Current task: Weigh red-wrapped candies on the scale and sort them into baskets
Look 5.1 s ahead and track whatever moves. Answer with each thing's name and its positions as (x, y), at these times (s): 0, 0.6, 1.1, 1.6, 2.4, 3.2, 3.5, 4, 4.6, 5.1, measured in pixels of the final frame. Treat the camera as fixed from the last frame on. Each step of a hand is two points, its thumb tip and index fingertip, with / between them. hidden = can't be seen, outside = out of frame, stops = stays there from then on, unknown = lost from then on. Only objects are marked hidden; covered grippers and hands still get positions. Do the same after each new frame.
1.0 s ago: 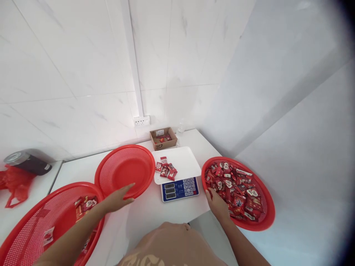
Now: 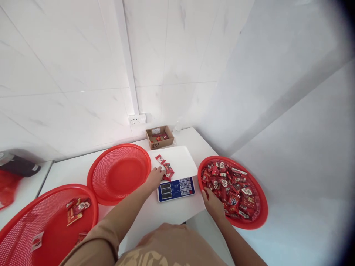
small red and white candy: (158, 169) (139, 169) stops
small red wrapped candy: (161, 175) (160, 177) (159, 178) (135, 182) (130, 185) stops
red candy with white label: (169, 175) (169, 175) (171, 175) (170, 175) (170, 174) (173, 174) (156, 167) (134, 181) stops
dark red wrapped candy: (167, 166) (167, 166) (167, 166) (167, 166) (167, 166) (167, 166) (167, 167) (166, 167) (172, 170) (147, 169)
left hand: (162, 177)/(165, 174) (158, 183)/(159, 174) (160, 181)/(163, 179) (137, 181)/(138, 179) (139, 186)/(138, 182) (136, 196)/(139, 186) stops
right hand: (204, 191)/(203, 189) (179, 185)/(178, 177) (172, 181)/(169, 180) (170, 182)/(170, 180) (171, 182)/(168, 177) (175, 177)/(170, 174) (160, 168)/(158, 162) (166, 176)/(163, 168) (172, 172)/(170, 168) (148, 168)/(148, 161)

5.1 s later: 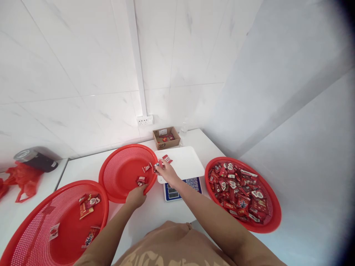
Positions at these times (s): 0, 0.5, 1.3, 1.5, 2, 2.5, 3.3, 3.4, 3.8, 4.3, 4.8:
dark red wrapped candy: (155, 167) (147, 171) (147, 171) hidden hidden hidden hidden hidden hidden hidden hidden
red and white candy packet: (168, 159) (168, 159) (168, 159) (168, 158) (170, 161) (140, 161) (145, 167) (145, 167) hidden hidden hidden
left hand: (142, 195)/(147, 185) (142, 195)/(147, 185) (154, 177)/(150, 182) (163, 168)/(167, 164) (167, 163)/(170, 161) (144, 160)/(141, 159) unknown
right hand: (156, 166)/(156, 160) (159, 171)/(159, 161) (216, 193)/(215, 190) stops

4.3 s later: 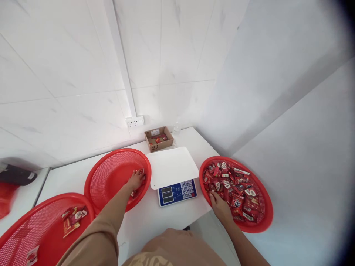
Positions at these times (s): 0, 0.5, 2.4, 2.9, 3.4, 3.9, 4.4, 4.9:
red and white candy packet: hidden hidden hidden hidden (222, 201) (195, 200) (181, 184) (182, 177)
handful of red wrapped candies: hidden hidden hidden (231, 188) (200, 176) (178, 183) (164, 179) (170, 186)
left hand: (144, 178)/(146, 173) (138, 194)/(140, 196) (169, 196)/(167, 183) (175, 194)/(175, 187) (205, 187)/(203, 183) (182, 185)/(181, 183) (165, 178)/(164, 177) (164, 186)/(163, 185)

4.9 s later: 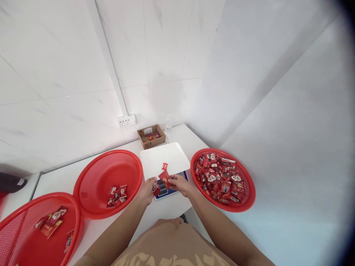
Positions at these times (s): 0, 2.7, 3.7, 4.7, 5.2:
handful of red wrapped candies: (163, 180) (159, 170) stops
handful of red and orange candies: hidden (214, 179) (164, 181) (157, 190) (161, 210)
small orange-red candy: hidden hidden (176, 174) (169, 165) (172, 166)
left hand: (157, 179)/(156, 178) (161, 184)/(160, 183) (159, 173)/(162, 174) (162, 182)/(160, 187) (169, 213)/(168, 211)
right hand: (166, 179)/(166, 176) (212, 176)/(213, 176) (166, 180)/(167, 175) (164, 168)/(168, 158) (164, 206)/(161, 203)

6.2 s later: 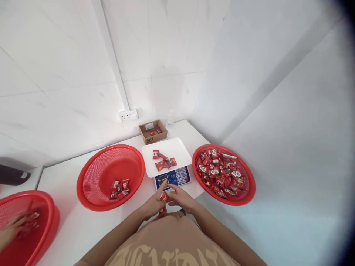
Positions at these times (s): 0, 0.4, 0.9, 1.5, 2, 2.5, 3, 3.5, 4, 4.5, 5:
red plastic basket: (111, 177) (111, 177) (111, 177) (111, 177) (111, 177) (111, 177) (111, 177) (111, 177) (111, 177) (116, 175) (115, 202)
handful of red wrapped candies: (161, 166) (161, 166) (161, 166) (161, 166) (161, 166) (160, 162) (159, 159) (156, 160) (156, 163) stops
handful of red and orange candies: (164, 201) (166, 199) (187, 205) (215, 189) (215, 177) hidden hidden hidden hidden hidden hidden
left hand: (168, 204)/(167, 181) (168, 199)/(167, 192) (183, 202)/(182, 188) (206, 192)/(198, 180) (185, 181)/(181, 179) (169, 169)/(170, 161) (166, 166)/(166, 165) (172, 165)/(168, 155) (173, 163)/(172, 158) (135, 168)/(126, 164) (92, 217)/(77, 206)
right hand: (166, 194)/(164, 186) (171, 194)/(172, 188) (187, 194)/(186, 198) (211, 182)/(210, 183) (213, 172)/(213, 176) (208, 175)/(204, 173) (205, 176)/(202, 173) (207, 176)/(204, 174) (208, 177)/(204, 175) (205, 175)/(202, 173) (204, 176)/(201, 174)

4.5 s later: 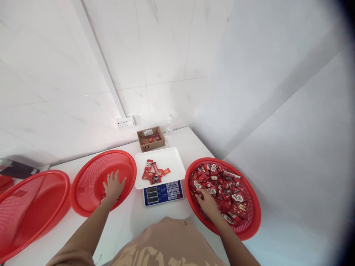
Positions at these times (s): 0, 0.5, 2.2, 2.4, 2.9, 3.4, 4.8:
red plastic basket: (104, 183) (98, 211) (45, 241) stops
red plastic basket: (32, 211) (32, 211) (52, 176) (60, 174) (91, 165) (105, 166) (99, 167)
dark red wrapped candy: (156, 178) (156, 178) (156, 178) (156, 178) (156, 178) (156, 178) (114, 170)
left hand: (124, 177)/(117, 171) (75, 223)/(64, 210) (95, 178)/(90, 175) (101, 179)/(94, 173) (107, 186)/(109, 179) (118, 187)/(117, 187) (116, 167)/(110, 166)
right hand: (198, 194)/(195, 191) (197, 194)/(194, 191) (183, 190)/(181, 186) (175, 188)/(173, 184) (153, 176)/(153, 174) (145, 167)/(143, 163) (162, 178)/(161, 170)

